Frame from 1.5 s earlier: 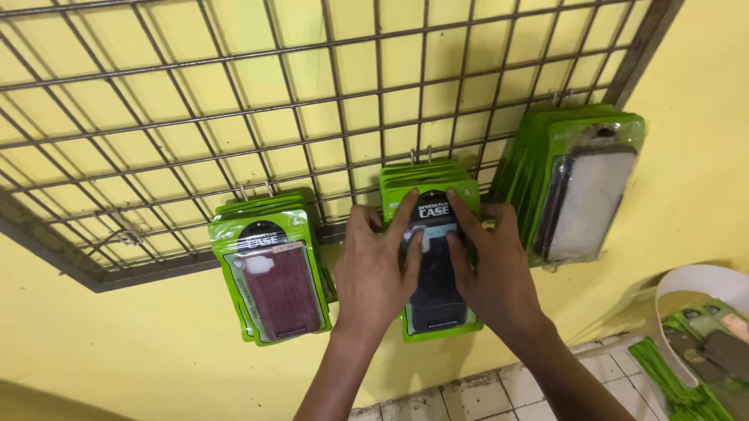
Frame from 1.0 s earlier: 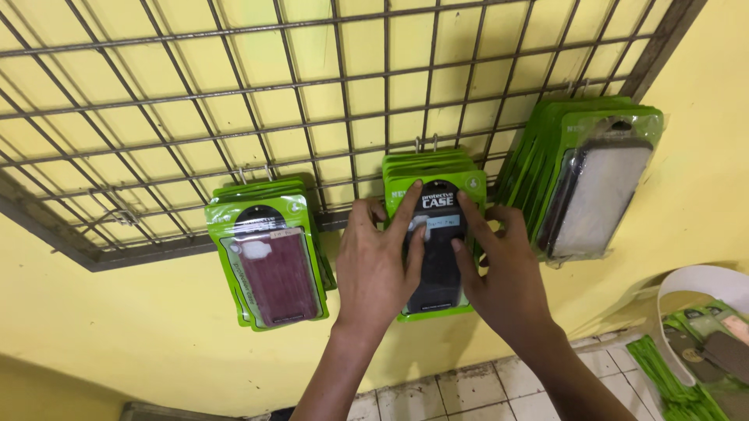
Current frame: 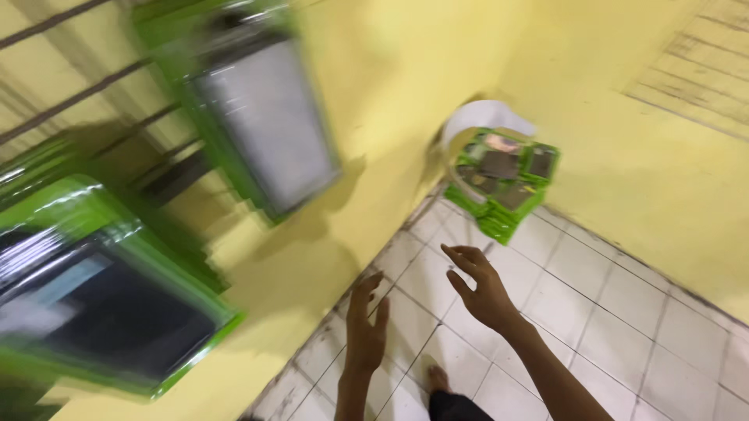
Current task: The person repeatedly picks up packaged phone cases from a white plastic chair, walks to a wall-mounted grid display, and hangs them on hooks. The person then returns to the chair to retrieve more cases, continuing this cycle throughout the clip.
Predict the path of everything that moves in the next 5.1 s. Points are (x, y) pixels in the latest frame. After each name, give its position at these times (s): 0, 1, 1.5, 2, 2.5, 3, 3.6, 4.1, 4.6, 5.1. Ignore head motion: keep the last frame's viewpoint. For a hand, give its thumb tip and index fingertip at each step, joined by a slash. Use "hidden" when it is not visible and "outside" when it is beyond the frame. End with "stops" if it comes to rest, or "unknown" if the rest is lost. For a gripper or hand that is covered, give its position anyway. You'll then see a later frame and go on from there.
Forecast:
dark gray-brown cloth: (500, 165) (500, 165) (519, 161) (500, 171) (525, 161) (567, 150) (542, 76) (555, 132) (564, 121) (529, 102)
pale green phone case in green pack: (475, 154) (475, 154) (475, 154) (475, 154) (475, 154) (471, 164) (567, 161) (471, 157) (517, 137) (549, 158)
left hand: (386, 299)/(381, 276) (512, 206)/(504, 196) (521, 178)/(510, 173) (491, 182)/(479, 182) (485, 141)/(461, 161) (490, 154)/(457, 158) (547, 134)/(537, 129) (488, 177)/(470, 153) (536, 129)/(490, 142) (535, 140)/(515, 127)
right hand: (448, 275)/(442, 246) (602, 194)/(599, 179) (533, 170)/(536, 150) (518, 169)/(513, 162) (544, 163)/(539, 166) (585, 144)/(571, 148) (558, 94)/(541, 63) (592, 135)/(555, 125) (564, 99)/(547, 111) (560, 119)/(534, 99)

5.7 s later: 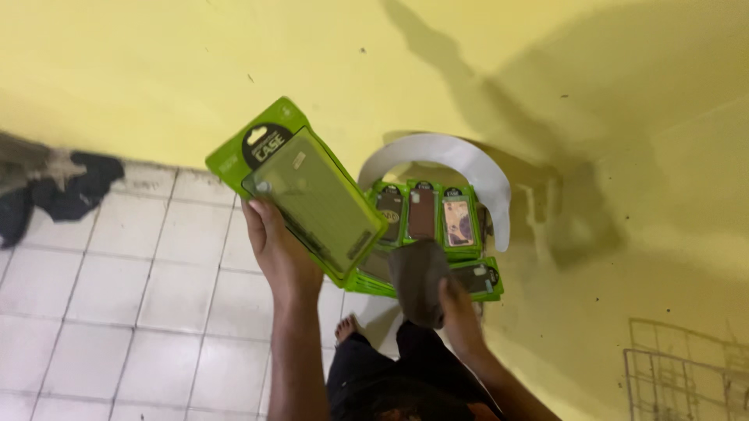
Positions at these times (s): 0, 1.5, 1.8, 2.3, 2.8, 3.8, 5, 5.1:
dark gray-brown cloth: (419, 281) (450, 235) stops
pale green phone case in green pack: (304, 196) (330, 319) (225, 358) outside outside outside outside outside
left hand: (257, 201)/(269, 175) (284, 325)/(294, 308) (171, 373)/(181, 367) outside outside outside outside outside
right hand: (438, 279)/(432, 284) (345, 287)/(349, 292) (245, 318)/(240, 327) (8, 296)/(53, 297) outside outside outside outside

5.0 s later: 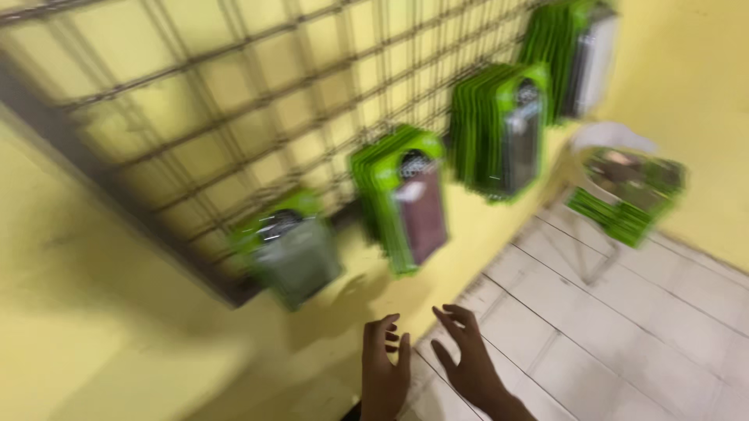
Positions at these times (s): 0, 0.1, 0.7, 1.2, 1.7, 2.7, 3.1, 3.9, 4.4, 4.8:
dark gray-brown cloth: (614, 175) (614, 175) (614, 175) (614, 175) (614, 175) (614, 175) (614, 175) (634, 168) (729, 112) outside
black phone case in green pack, blue label: (665, 178) (665, 178) (665, 178) (665, 178) (665, 178) (686, 186) (693, 181) (692, 223) (691, 204) outside
left hand: (406, 334)/(395, 313) (442, 333)/(434, 315) (636, 280)/(632, 275) outside outside/(746, 177) (734, 181)/(689, 161) (725, 182)/(698, 157) (725, 202)/(703, 194) (705, 186)/(707, 167) (738, 138)/(739, 120)
right hand: (431, 343)/(434, 305) (488, 335)/(492, 304) outside outside outside outside/(740, 149) outside (668, 175)/(659, 173) outside outside

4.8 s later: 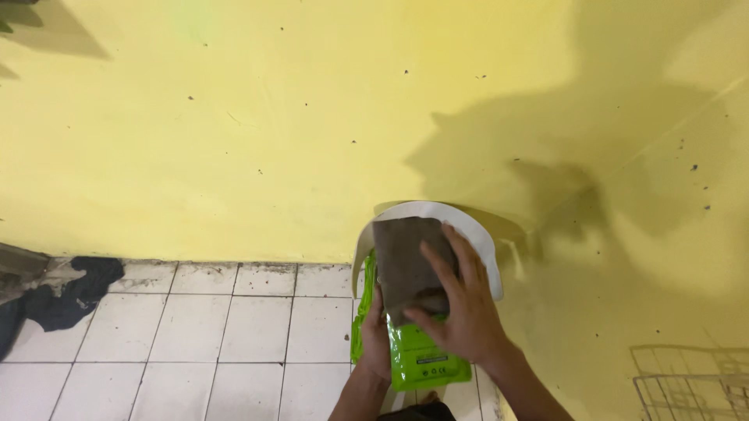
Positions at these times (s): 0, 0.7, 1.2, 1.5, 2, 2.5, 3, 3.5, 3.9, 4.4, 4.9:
dark gray-brown cloth: (410, 267) (402, 245) (393, 298) (439, 330) (392, 228) (383, 283) (439, 303) (423, 296) (439, 310) stops
black phone case in green pack, blue label: (424, 345) (428, 330) (382, 244) (396, 262) (393, 256) (365, 250) (371, 322) (383, 365) outside outside (3, 419)
left hand: (374, 285)/(420, 275) (379, 262)/(410, 245) (343, 238)/(390, 222) (379, 251)/(373, 229) (364, 247)/(391, 222) (329, 242)/(367, 222) (338, 304)/(365, 298) (352, 348)/(379, 339) outside/(340, 411) outside outside
right hand: (403, 307)/(417, 245) (378, 250)/(390, 203) (386, 323)/(395, 272) (450, 287)/(427, 277) (374, 255)/(387, 200) (377, 318)/(364, 276) (443, 307)/(433, 282) (416, 334)/(411, 307) (358, 391)/(354, 393) outside (7, 380)/(12, 385)

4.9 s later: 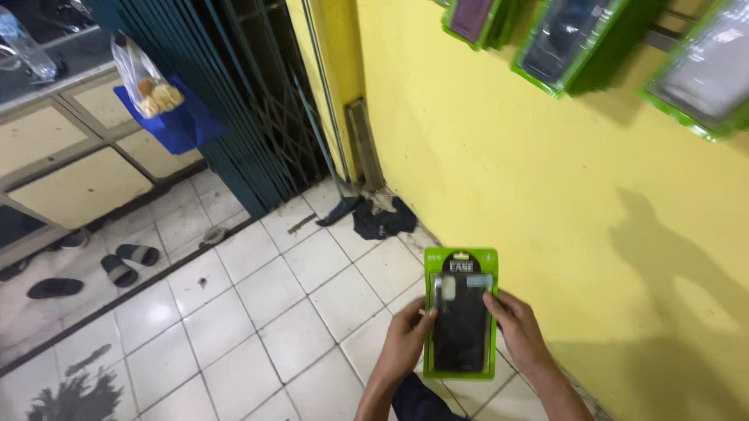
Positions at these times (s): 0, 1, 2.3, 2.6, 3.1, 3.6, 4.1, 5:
black phone case in green pack, blue label: (460, 313) outside outside outside outside hidden hidden hidden
left hand: (436, 307)/(441, 301) outside outside (463, 6)/outside (463, 216)/(475, 215) (570, 385)/(590, 398) outside outside
right hand: (487, 298)/(474, 297) outside outside outside (480, 241)/(490, 237) outside outside outside

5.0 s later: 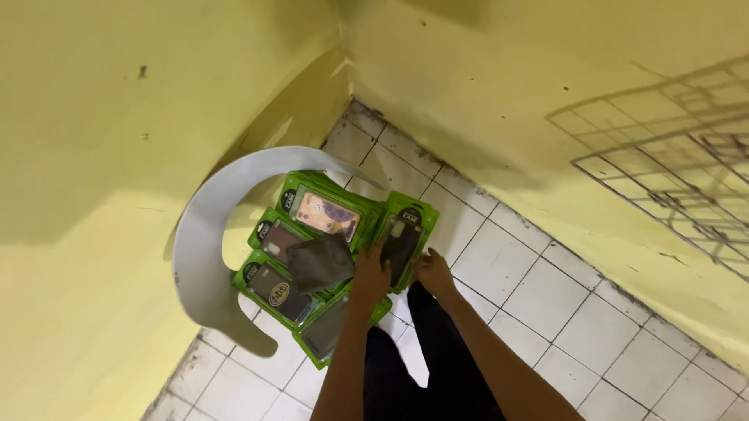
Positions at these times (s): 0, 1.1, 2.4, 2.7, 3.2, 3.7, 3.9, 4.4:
dark gray-brown cloth: (320, 263) (306, 237) outside outside outside outside outside outside
dark phone case in green pack: (401, 242) (281, 355) outside outside outside outside outside outside
left hand: (388, 261)/(382, 237) (268, 361)/(275, 349) (179, 414)/(215, 377) outside/(206, 397) outside/(124, 361) outside/(140, 410) outside outside
right hand: (412, 258)/(424, 247) (345, 245)/(358, 236) outside outside (261, 367)/(235, 352) outside/(138, 378) outside outside

